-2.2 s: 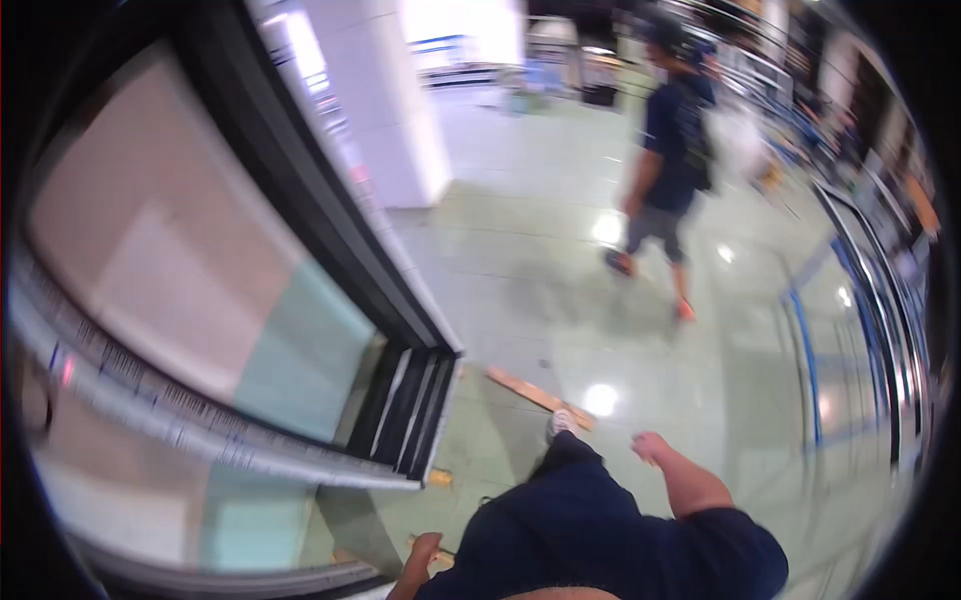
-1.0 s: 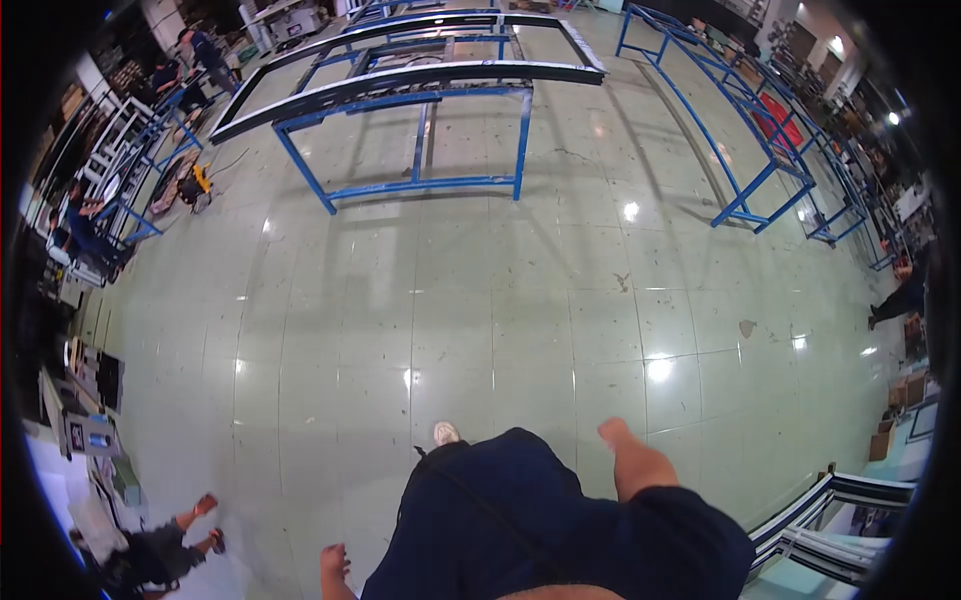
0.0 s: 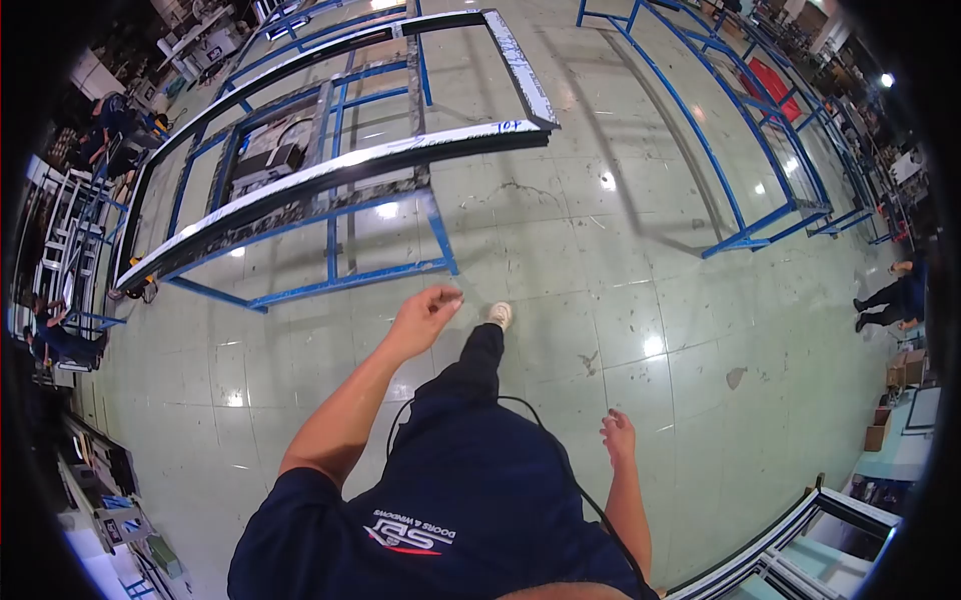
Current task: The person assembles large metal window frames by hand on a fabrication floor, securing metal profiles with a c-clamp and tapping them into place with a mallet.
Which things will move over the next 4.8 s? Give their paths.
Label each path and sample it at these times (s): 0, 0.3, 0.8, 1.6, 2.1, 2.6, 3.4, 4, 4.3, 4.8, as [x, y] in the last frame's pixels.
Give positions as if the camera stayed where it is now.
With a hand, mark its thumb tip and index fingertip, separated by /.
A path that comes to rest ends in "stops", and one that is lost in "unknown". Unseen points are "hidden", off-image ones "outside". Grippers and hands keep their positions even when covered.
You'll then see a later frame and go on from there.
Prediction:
small white plastic piece: [447, 297] [502, 109] [500, 81] [498, 54] [496, 49] stops
left hand: [457, 303]/[457, 294] [510, 109]/[508, 109] [504, 56]/[494, 58] [501, 53]/[496, 57] [499, 49]/[495, 52] [498, 47]/[495, 51] [494, 64]/[497, 72] stops
right hand: [606, 421]/[610, 412] [623, 399]/[622, 395] [724, 300]/[720, 301] [660, 107]/[656, 109] [621, 47]/[619, 51] [558, 18]/[553, 20] [498, 43]/[492, 48] [500, 46]/[494, 47] [499, 40]/[493, 43] [496, 38]/[492, 40]

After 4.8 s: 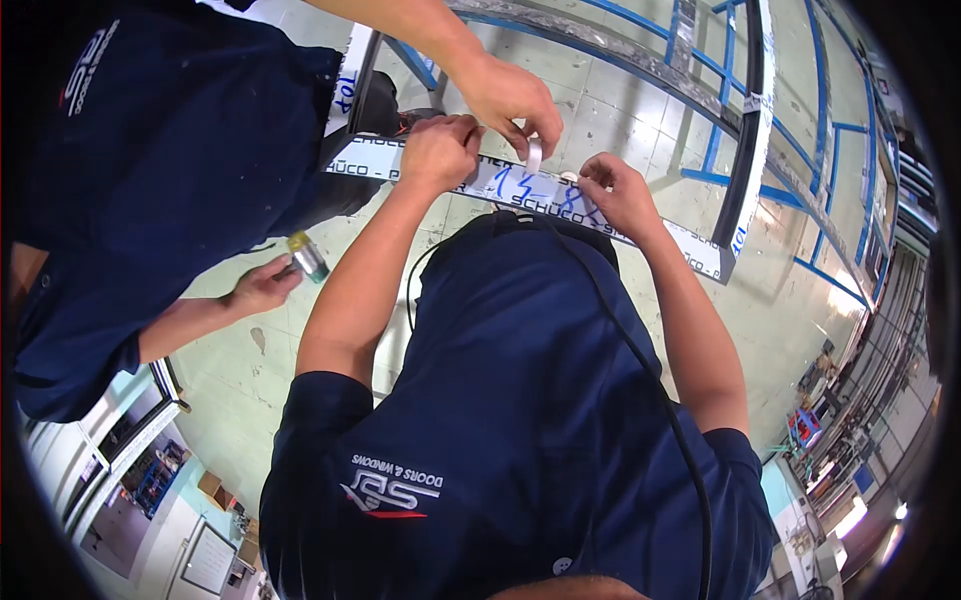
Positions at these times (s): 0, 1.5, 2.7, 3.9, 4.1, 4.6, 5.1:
left hand: [478, 133]/[471, 130] [469, 372]/[461, 360] [479, 373]/[468, 363] stops
right hand: [583, 187]/[587, 179] [672, 260]/[702, 230] stops

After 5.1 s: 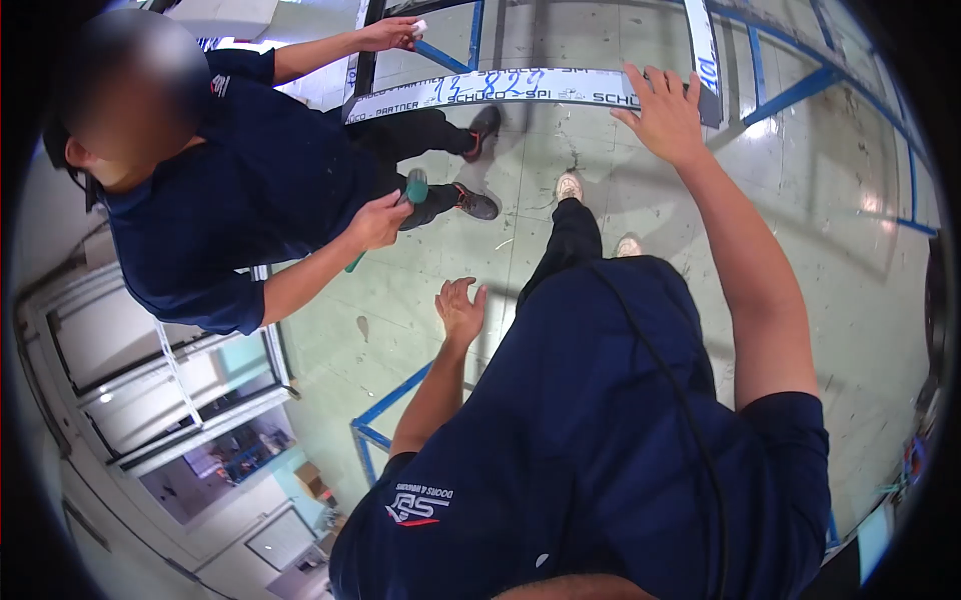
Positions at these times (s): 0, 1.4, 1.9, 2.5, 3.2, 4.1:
left hand: [484, 290]/[472, 279] [346, 309]/[351, 307] [293, 284]/[295, 284] [246, 125]/[248, 126] [288, 31]/[292, 31] outside
right hand: [622, 109]/[632, 65] [497, 268]/[503, 264] [301, 133]/[308, 125] [372, 174]/[381, 180] outside [356, 12]/[355, 9]

